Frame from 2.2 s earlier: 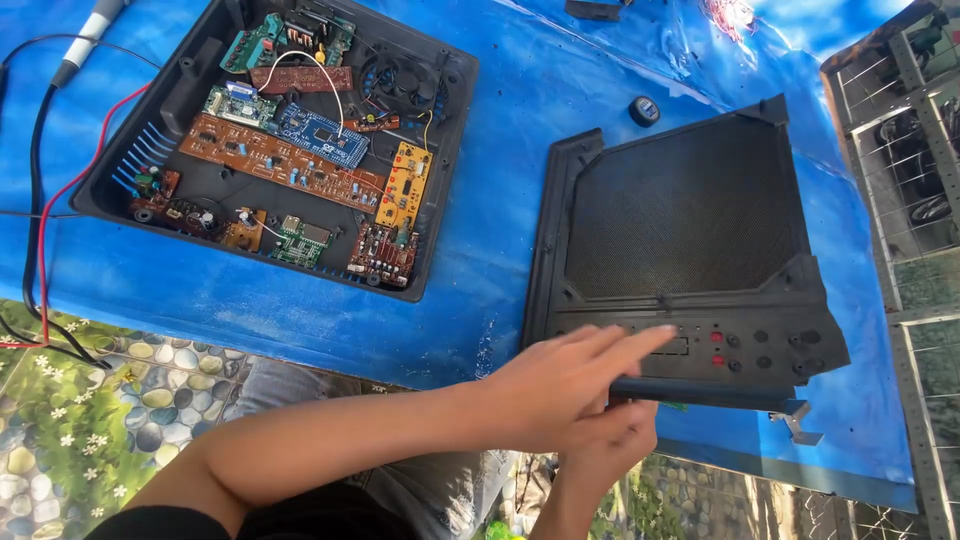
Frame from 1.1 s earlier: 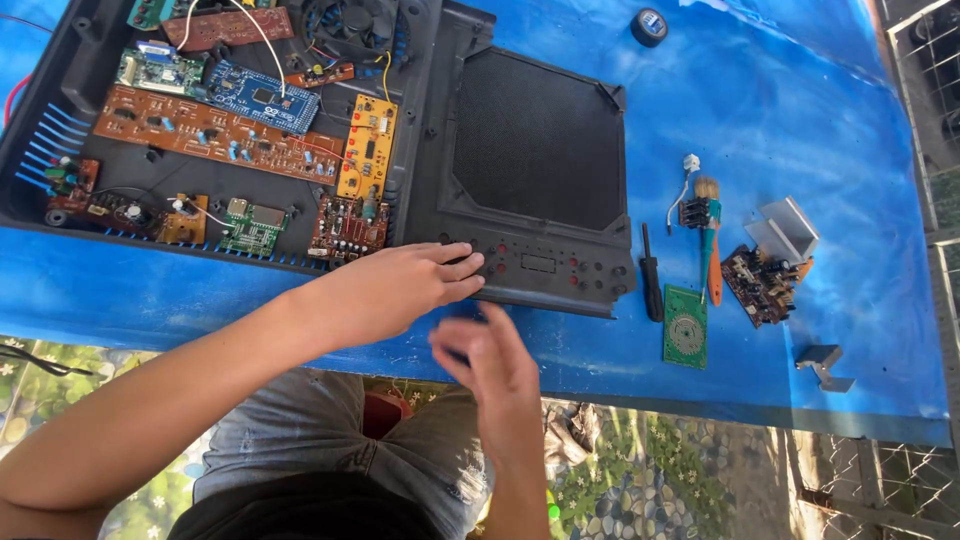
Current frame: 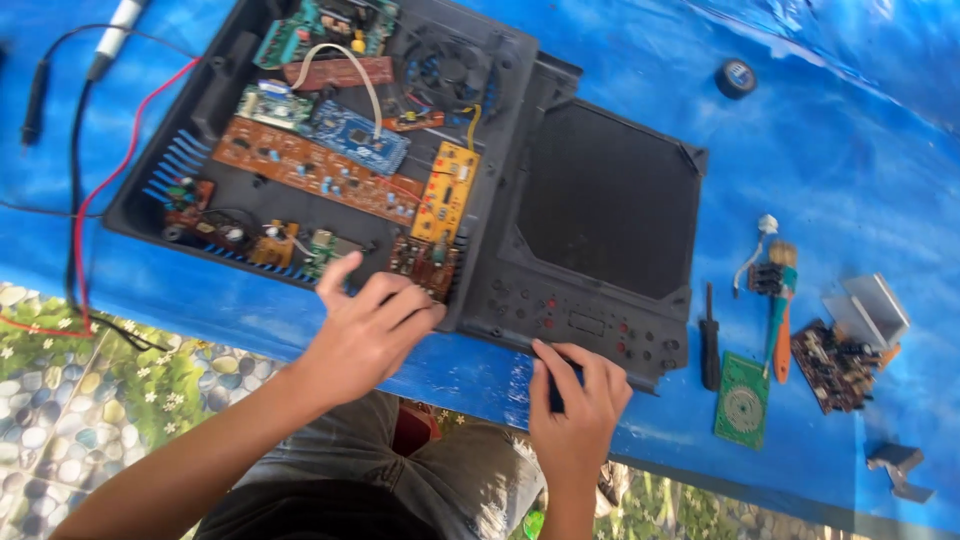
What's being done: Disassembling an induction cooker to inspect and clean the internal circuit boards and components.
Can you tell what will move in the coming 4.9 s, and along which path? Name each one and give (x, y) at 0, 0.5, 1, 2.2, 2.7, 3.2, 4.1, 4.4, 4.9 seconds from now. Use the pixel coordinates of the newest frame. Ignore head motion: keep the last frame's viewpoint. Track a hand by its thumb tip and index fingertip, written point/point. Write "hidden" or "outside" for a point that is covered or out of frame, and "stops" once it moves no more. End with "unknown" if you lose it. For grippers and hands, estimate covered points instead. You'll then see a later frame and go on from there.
teal tester screwdriver: (778, 315) (778, 315) (778, 315) (778, 315) (856, 315) (592, 149) (482, 202) (453, 185) (456, 189)
left hand: (420, 305)/(433, 321) (419, 356)/(409, 346) (352, 520)/(356, 504) unknown
right hand: (539, 363)/(531, 346) (586, 391)/(568, 400) (630, 417)/(592, 445) (798, 338)/(809, 327) (865, 305)/(842, 304) (589, 146)/(661, 101) (482, 193)/(503, 181) (469, 188)/(479, 149) (469, 189)/(482, 155)

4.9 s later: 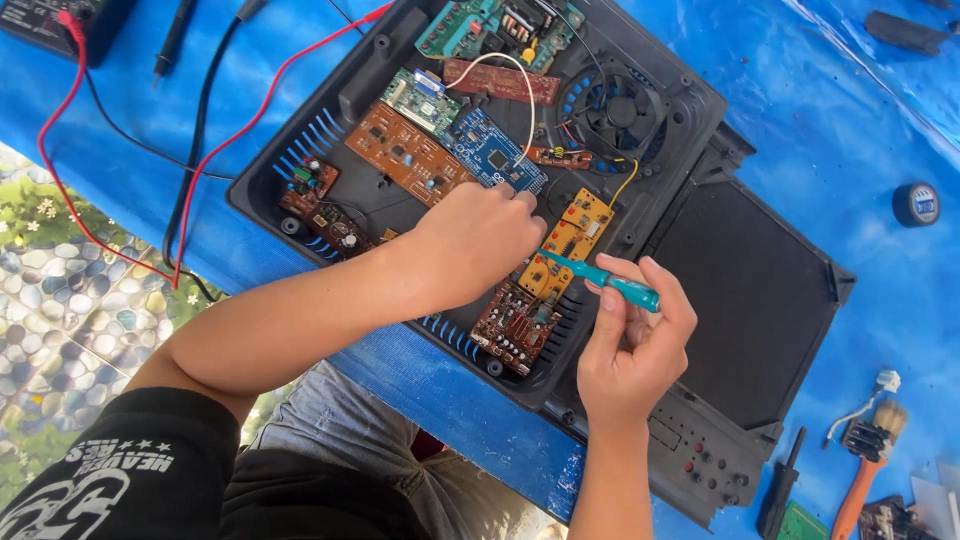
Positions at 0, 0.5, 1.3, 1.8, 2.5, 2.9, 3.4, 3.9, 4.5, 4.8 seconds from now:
teal tester screwdriver: (600, 279) (602, 279) (599, 280) (594, 281) (593, 278) (586, 284) (573, 297) (660, 293) (642, 281) (648, 279)
left hand: (498, 238)/(513, 233) (496, 239)/(509, 232) (487, 240)/(504, 234) (489, 240)/(505, 234) (493, 242)/(505, 234) (491, 243)/(505, 234) (490, 243)/(506, 233) (480, 245)/(502, 231) (518, 264)/(510, 232) (524, 267)/(545, 246)
right hand: (620, 291)/(652, 264) (625, 295)/(662, 259) (622, 296)/(660, 258) (616, 297)/(650, 258) (614, 294)/(663, 250) (598, 297)/(640, 284) (577, 304)/(608, 284) (675, 318)/(712, 303) (653, 295)/(673, 274) (659, 294)/(680, 275)

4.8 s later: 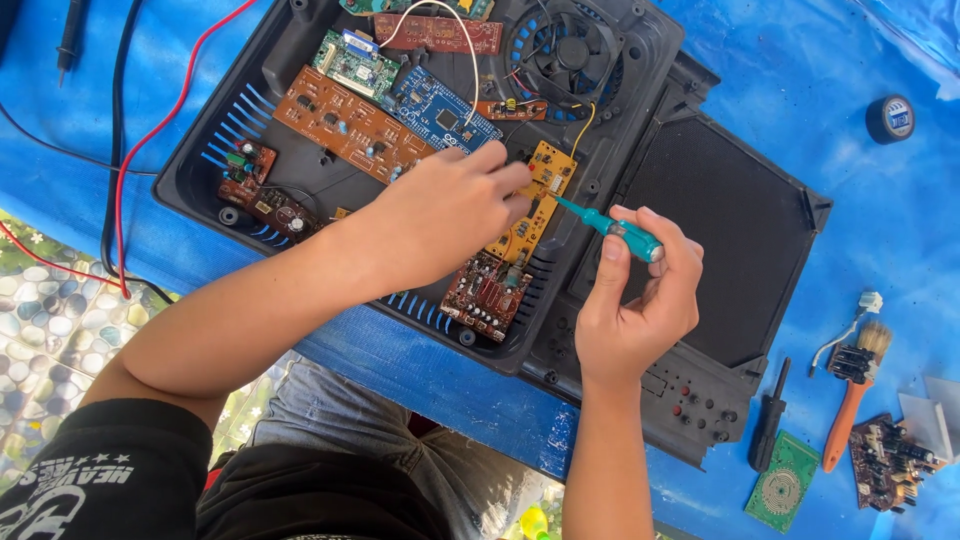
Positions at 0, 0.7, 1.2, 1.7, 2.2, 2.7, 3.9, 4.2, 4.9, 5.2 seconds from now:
teal tester screwdriver: (606, 225) (616, 229) (616, 229) (603, 231) (585, 236) (565, 248) (574, 236) (574, 234) (581, 234) (573, 242)
left hand: (486, 230)/(505, 205) (486, 230)/(505, 225) (482, 229)/(503, 225) (480, 230)/(505, 225) (479, 230)/(502, 227) stops
right hand: (619, 239)/(639, 217) (632, 236)/(651, 220) (637, 241)/(656, 226) (620, 244)/(638, 226) (585, 241)/(607, 221) (548, 252)/(584, 247) (570, 249)/(584, 229) (571, 246)/(579, 223) (586, 249)/(595, 218) (569, 250)/(597, 232)

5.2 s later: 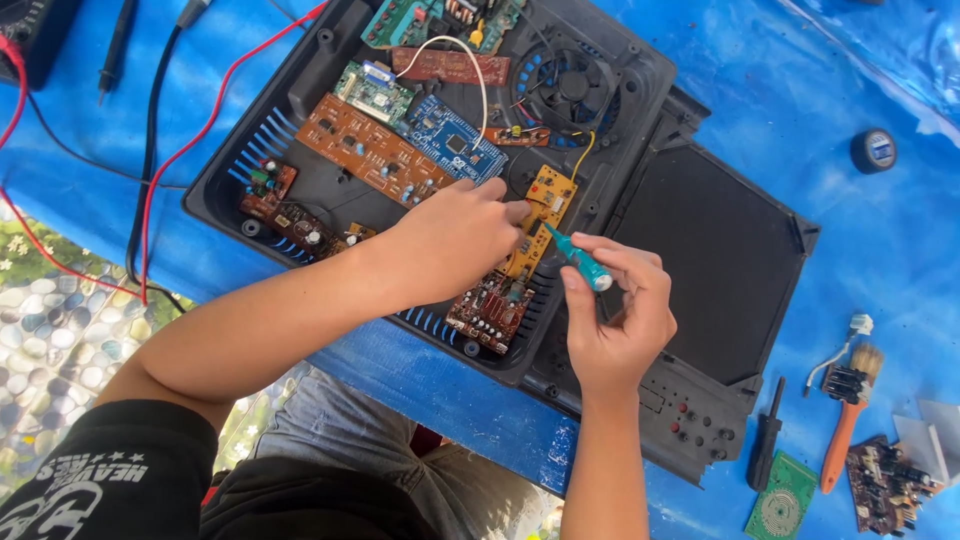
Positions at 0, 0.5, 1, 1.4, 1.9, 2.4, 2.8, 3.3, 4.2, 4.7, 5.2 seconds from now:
teal tester screwdriver: (576, 255) (579, 254) (584, 250) (578, 256) (603, 249) (600, 237) (592, 235) (609, 261) (591, 259) (573, 271) (585, 268)
left hand: (505, 258)/(501, 243) (506, 255)/(502, 243) (502, 255)/(505, 242) (502, 254)/(504, 241) (498, 255)/(503, 240) (495, 253)/(503, 240) (495, 253)/(502, 240) (496, 255)/(502, 240) (488, 244)/(505, 237) stops
right hand: (573, 263)/(599, 246) (578, 263)/(602, 249) (586, 262)/(601, 245) (573, 263)/(599, 252) (617, 260)/(634, 241) (613, 252)/(629, 236) (608, 251)/(625, 235) (627, 264)/(650, 250) (610, 264)/(627, 245) (567, 269)/(591, 251) (594, 270)/(599, 250)

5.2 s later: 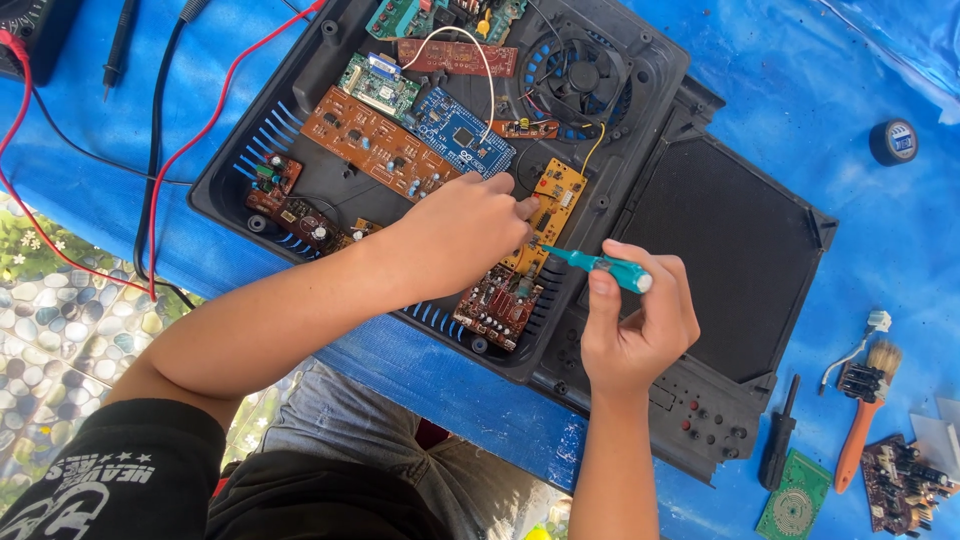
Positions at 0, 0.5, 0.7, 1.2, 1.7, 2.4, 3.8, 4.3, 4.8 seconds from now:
teal tester screwdriver: (595, 266) (576, 279) (580, 272) (596, 276) (599, 283) (593, 283) (575, 279) (601, 285) (599, 286)
right hand: (604, 268)/(609, 247) (552, 280)/(591, 272) (564, 274)/(593, 259) (590, 274)/(609, 257) (596, 280)/(613, 265) (583, 277)/(600, 263) (569, 278)/(582, 265) (600, 283)/(615, 269) (597, 282)/(610, 266)

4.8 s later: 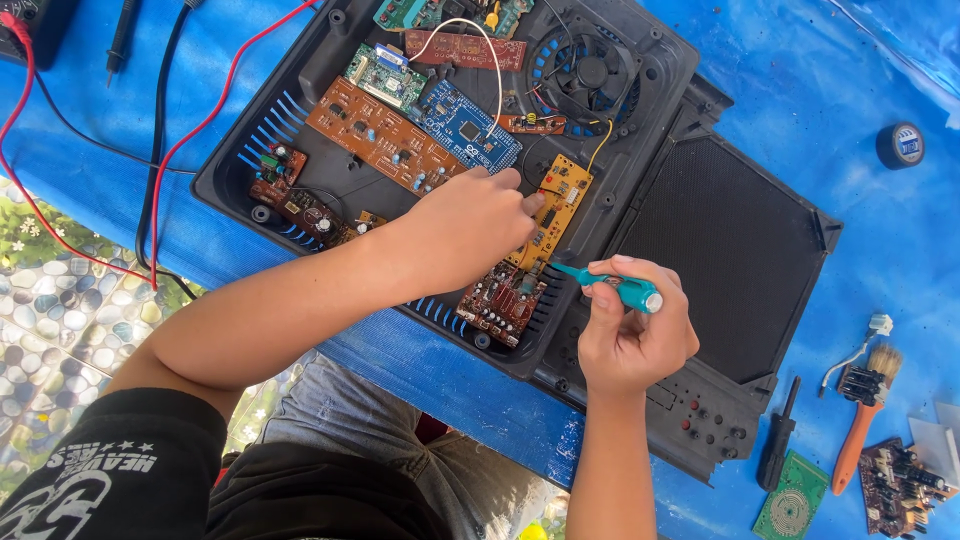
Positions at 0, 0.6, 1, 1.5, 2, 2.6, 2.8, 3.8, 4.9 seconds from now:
teal tester screwdriver: (605, 283) (603, 281) (603, 280) (599, 284) (607, 283) (642, 296) (677, 334) (598, 305) (593, 311)
left hand: (497, 231)/(511, 231) (498, 231)/(507, 232) (499, 233)/(509, 234) (502, 236)/(509, 233) (519, 243)/(508, 232) (523, 243)/(509, 226) (520, 244)/(509, 227) (520, 238)/(514, 223) (511, 236)/(516, 229)
right hand: (603, 280)/(616, 264) (604, 279)/(618, 264) (604, 278)/(614, 262) (593, 279)/(607, 264) (611, 281)/(622, 266) (659, 305)/(664, 283) (651, 319)/(657, 294) (559, 293)/(547, 277) (549, 303)/(539, 277)

